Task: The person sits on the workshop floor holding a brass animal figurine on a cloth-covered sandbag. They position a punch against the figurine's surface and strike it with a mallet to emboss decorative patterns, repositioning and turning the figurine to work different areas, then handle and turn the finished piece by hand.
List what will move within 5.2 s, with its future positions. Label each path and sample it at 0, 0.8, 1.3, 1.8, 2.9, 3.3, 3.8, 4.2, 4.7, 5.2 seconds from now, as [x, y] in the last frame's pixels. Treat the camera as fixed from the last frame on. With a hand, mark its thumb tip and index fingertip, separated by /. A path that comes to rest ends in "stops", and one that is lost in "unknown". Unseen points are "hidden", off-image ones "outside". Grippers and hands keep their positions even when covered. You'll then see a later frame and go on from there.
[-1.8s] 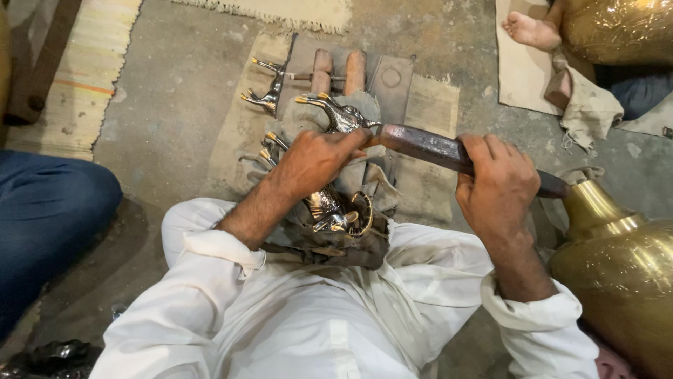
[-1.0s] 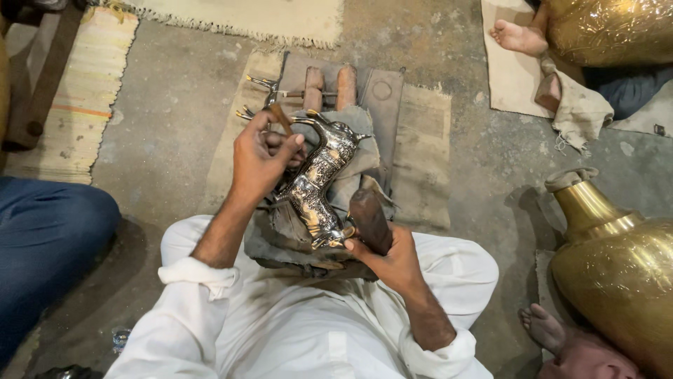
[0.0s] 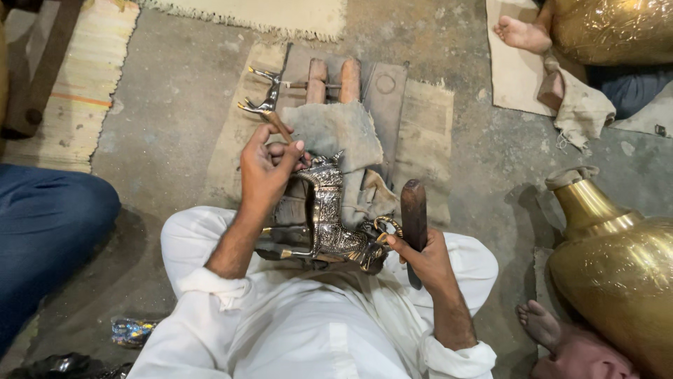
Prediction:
dark wooden mallet stick: [414, 230] [410, 230] [413, 223] [431, 236] [441, 202] [453, 188] [446, 203] [467, 187] [479, 180] [454, 195]
wooden-handled punch: [284, 133] [278, 152] [277, 141] [316, 155] [374, 170] [372, 169] [374, 175] [370, 175] stops
left hand: [299, 145]/[292, 132] [296, 155]/[284, 141] [295, 147]/[282, 135] [330, 176]/[323, 154] [355, 181]/[364, 166] [349, 177]/[367, 163] [351, 185]/[368, 167] [350, 185]/[367, 168] [343, 187]/[368, 168] [340, 185]/[362, 170]
right hand: [391, 240]/[397, 241] [380, 251]/[397, 247] [385, 248]/[394, 240] [409, 243]/[412, 242] [437, 208]/[452, 187] [443, 209]/[460, 185] [448, 213]/[457, 186] [451, 208]/[466, 188] [453, 199]/[467, 180] [461, 196]/[464, 176]

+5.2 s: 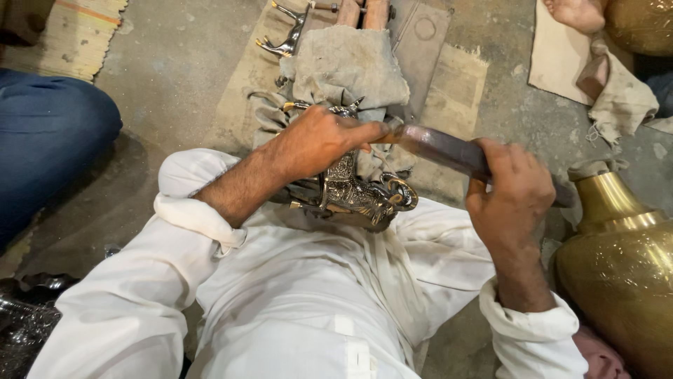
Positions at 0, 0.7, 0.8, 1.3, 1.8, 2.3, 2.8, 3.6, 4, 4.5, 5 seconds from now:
engraved metal ram figurine: [340, 172] [341, 172] [342, 170] [344, 171] [343, 171] [343, 170] [344, 173] [343, 172] [340, 173] [338, 141] [319, 160]
dark wooden mallet stick: [478, 163] [472, 164] [484, 156] [484, 157] [472, 170] [472, 166] [469, 164] [369, 260] stops
wooden-handled punch: [385, 137] [380, 139] [380, 138] [380, 141] [378, 143] [373, 144] [372, 147] [256, 128] [284, 156] [264, 160] [246, 164]
left hand: [356, 141]/[382, 127] [357, 146]/[377, 130] [354, 143]/[379, 129] [354, 144]/[380, 128] [349, 147]/[374, 133] [352, 146]/[372, 133] [345, 149]/[367, 137] [251, 130]/[257, 122] [295, 160]/[288, 165] [272, 162]/[281, 144] [268, 184]/[280, 164]
right hand: [484, 168]/[493, 145] [474, 177]/[477, 150] [476, 170]/[488, 145] [468, 173]/[486, 145] [474, 178]/[480, 147] [472, 174]/[473, 145] [473, 173]/[485, 151] [428, 237]/[434, 222] [407, 209]/[399, 199] [415, 190]/[418, 185] [388, 204]/[439, 159]

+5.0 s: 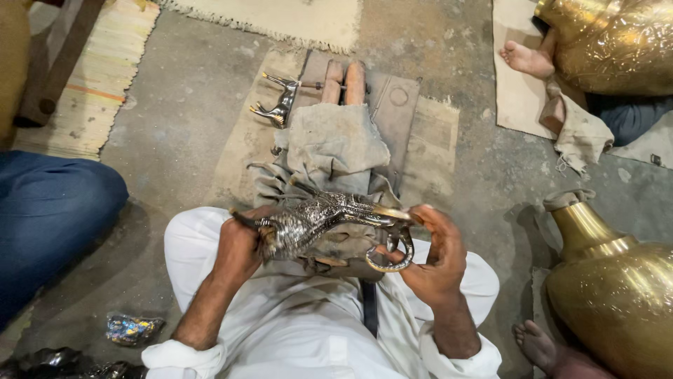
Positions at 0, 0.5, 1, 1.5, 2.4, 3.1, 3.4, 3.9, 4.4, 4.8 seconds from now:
engraved metal ram figurine: [316, 218] [309, 225] [357, 216] [534, 231] [493, 234] [413, 144] stops
smooth dark ram figurine: [284, 102] [284, 102] [284, 102] [284, 102] [284, 102] [284, 102] [284, 102] [285, 118] [248, 92] [220, 97]
wooden-handled punch: [246, 220] [274, 230] [302, 240] [331, 250] [326, 259] [332, 269] [252, 165] [222, 146] [187, 125] [153, 104]
left hand: [267, 237]/[277, 218] [281, 242]/[283, 215] [303, 232]/[309, 203] [337, 235]/[340, 221] [329, 237]/[334, 228] [337, 255]/[340, 240] [250, 155]/[252, 161] [270, 127]/[271, 119] [254, 93]/[235, 86] [162, 91]/[164, 107]
right hand: [382, 252]/[423, 209] [364, 268]/[376, 223] [443, 252]/[456, 222] [584, 272]/[566, 262] [526, 266]/[498, 260] [423, 151]/[412, 147] [417, 194]/[413, 194] [330, 260]/[359, 221] [333, 242]/[360, 204] [334, 231]/[361, 193]

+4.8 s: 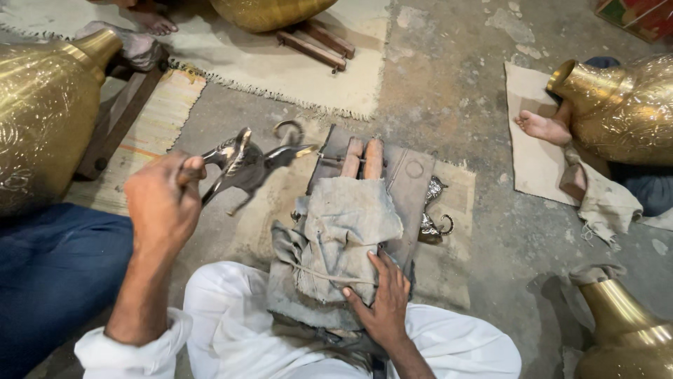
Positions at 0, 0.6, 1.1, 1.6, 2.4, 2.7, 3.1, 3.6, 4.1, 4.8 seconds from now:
smooth dark ram figurine: [247, 165] [336, 235] [339, 231] [355, 215] [363, 252] [374, 265] [373, 260] [375, 263] [376, 263] [347, 221]
wooden-handled punch: [189, 171] [289, 188] [257, 232] [348, 269] [363, 252] [368, 246] [375, 238] [376, 265] [375, 275] [327, 237]
grey cloth rag: [345, 232] [345, 232] [345, 232] [319, 222] [326, 200] [343, 203] [335, 202] [340, 212] [341, 214] [318, 210]
left hand: [198, 160]/[198, 173] [310, 187]/[310, 203] [283, 216]/[285, 222] [350, 273]/[348, 258] [359, 215]/[371, 201] [379, 239]/[382, 227] [370, 242]/[365, 230] [365, 260]/[369, 251] [370, 278]/[369, 267] [321, 243]/[315, 234]
right hand: [346, 291]/[375, 254] [400, 231]/[397, 221] [412, 239]/[398, 248] [418, 250]/[399, 257] [409, 252]/[392, 259] [407, 251]/[392, 256] [407, 251]/[391, 259] [408, 252]/[394, 257] [404, 254]/[393, 255] [402, 245]/[389, 249]

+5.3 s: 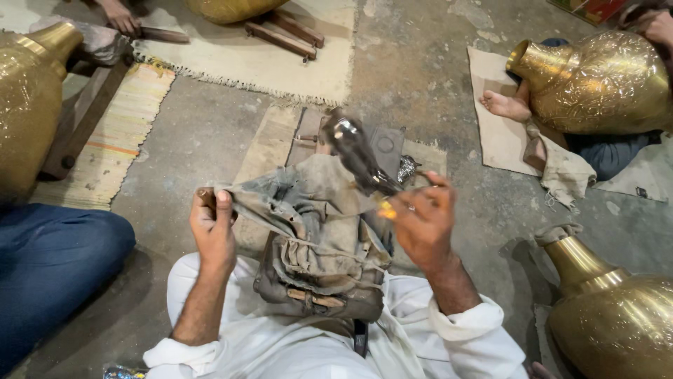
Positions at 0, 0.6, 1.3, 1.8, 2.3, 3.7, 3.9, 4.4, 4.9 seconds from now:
smooth dark ram figurine: [355, 153] [359, 207] [358, 224] [341, 212] [336, 191] [333, 195] stops
wooden-handled punch: [205, 196] [358, 175] hidden hidden [263, 218] hidden hidden [329, 256] [322, 257]
grey cloth rag: [300, 205] [297, 180] [306, 190] [320, 185] [298, 223] [312, 262] [293, 258] [293, 233] [300, 240]
left hand: [224, 193]/[224, 201] [363, 176]/[353, 171] [350, 232]/[352, 223] [317, 191]/[305, 192] [278, 216]/[268, 216] [281, 225]/[275, 211] [249, 248]/[231, 242] [322, 257]/[330, 241] [313, 251]/[321, 237]
right hand: [386, 210]/[388, 205] [332, 279]/[329, 268] [338, 277]/[329, 264] [326, 270]/[329, 261] [373, 230]/[374, 226] [406, 225]/[386, 218] [397, 227]/[379, 222] [379, 243]/[367, 236] [379, 240]/[369, 232]

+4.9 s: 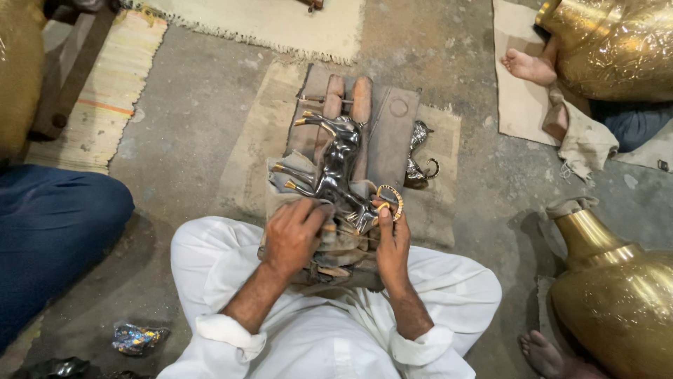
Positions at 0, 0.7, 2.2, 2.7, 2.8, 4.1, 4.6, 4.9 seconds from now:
wooden-handled punch: [327, 226] [290, 202] [388, 233] [404, 208] [403, 209] [405, 198] [409, 203] [412, 204]
grey cloth rag: [305, 208] [314, 234] [313, 246] stops
left hand: [318, 220]/[327, 206] [307, 212]/[288, 182] [338, 252]/[349, 205] [345, 217]/[327, 142] [345, 218]/[324, 143] [349, 219]/[327, 149] stops
right hand: [386, 210]/[376, 202] [391, 209]/[381, 199] [391, 233]/[384, 227] [406, 213]/[407, 201] [404, 212]/[403, 202] [380, 199]/[388, 194] stops

